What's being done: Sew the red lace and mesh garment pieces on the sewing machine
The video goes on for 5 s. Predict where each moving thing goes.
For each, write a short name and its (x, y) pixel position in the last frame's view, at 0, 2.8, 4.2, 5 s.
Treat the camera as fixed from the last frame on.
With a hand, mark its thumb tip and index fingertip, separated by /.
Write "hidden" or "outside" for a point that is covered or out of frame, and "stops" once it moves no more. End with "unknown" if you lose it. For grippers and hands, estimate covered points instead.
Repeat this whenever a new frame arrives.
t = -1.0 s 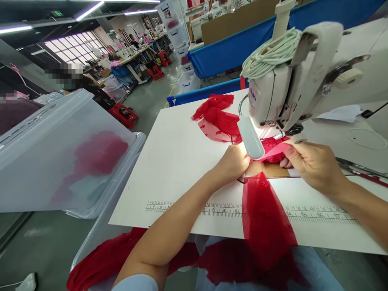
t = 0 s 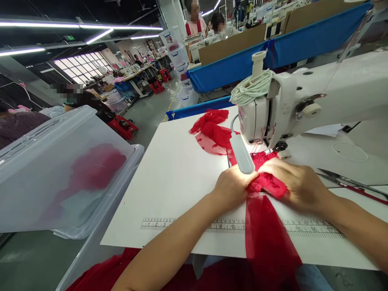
red lace and mesh piece: (266, 175) (268, 176) (263, 170) (262, 166)
left hand: (251, 183)/(255, 183) (273, 205)/(256, 185) (279, 210)/(253, 173) (284, 218)/(253, 176)
right hand: (264, 181)/(262, 177) (283, 186)/(266, 183) unknown

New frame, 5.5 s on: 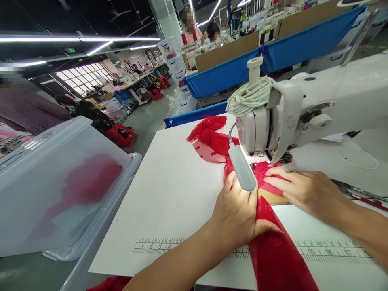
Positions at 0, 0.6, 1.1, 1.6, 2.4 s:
left hand: (290, 237)/(257, 186) (295, 243)/(260, 188) (293, 244)/(258, 187) (289, 230)/(255, 184) (286, 221)/(260, 183)
right hand: (286, 184)/(268, 184) (284, 192)/(263, 191) (283, 190)/(266, 191) (283, 187)/(264, 186) (286, 185)/(264, 183)

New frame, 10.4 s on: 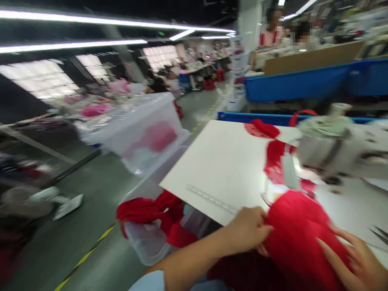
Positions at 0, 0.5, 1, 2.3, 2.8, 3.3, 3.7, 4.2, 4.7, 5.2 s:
red lace and mesh piece: (300, 238) (296, 237) (292, 236) (298, 231) (299, 235) (302, 232) (302, 232) (305, 233) stops

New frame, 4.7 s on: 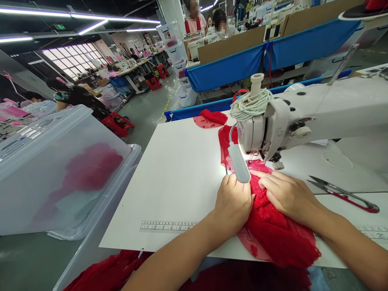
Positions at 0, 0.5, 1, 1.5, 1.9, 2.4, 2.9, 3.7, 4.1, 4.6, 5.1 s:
red lace and mesh piece: (276, 222) (276, 222) (278, 225) (263, 210) (265, 211) (276, 224) (276, 222) (273, 219) (273, 220) (277, 220) (278, 221)
left hand: (252, 192)/(246, 185) (252, 191)/(246, 186) (254, 192)/(246, 187) (255, 192)/(244, 193) (256, 193)/(245, 192) (253, 191)/(243, 187) (246, 189)/(243, 186) (246, 187)/(243, 184) (246, 187)/(244, 180) (254, 191)/(246, 198) (272, 216)/(250, 188)
right hand: (270, 185)/(265, 192) (270, 186)/(261, 189) (270, 184)/(264, 189) (266, 185)/(255, 182) (269, 185)/(255, 181) (269, 182)/(256, 181) (269, 182)/(261, 185) (265, 181)/(256, 180) (265, 180)/(257, 183) (263, 185)/(258, 184) (272, 189)/(260, 189)

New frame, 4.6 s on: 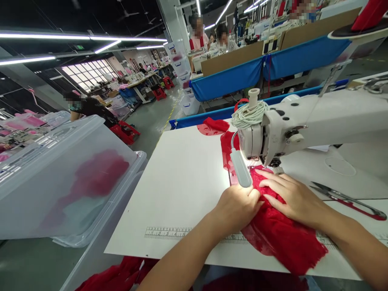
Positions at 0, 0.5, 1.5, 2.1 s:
left hand: (258, 197)/(250, 204) (277, 222)/(253, 194) (268, 212)/(254, 182) (266, 202)/(246, 201)
right hand: (267, 191)/(261, 189) (276, 194)/(264, 195) (273, 185)/(265, 189) (274, 192)/(262, 196)

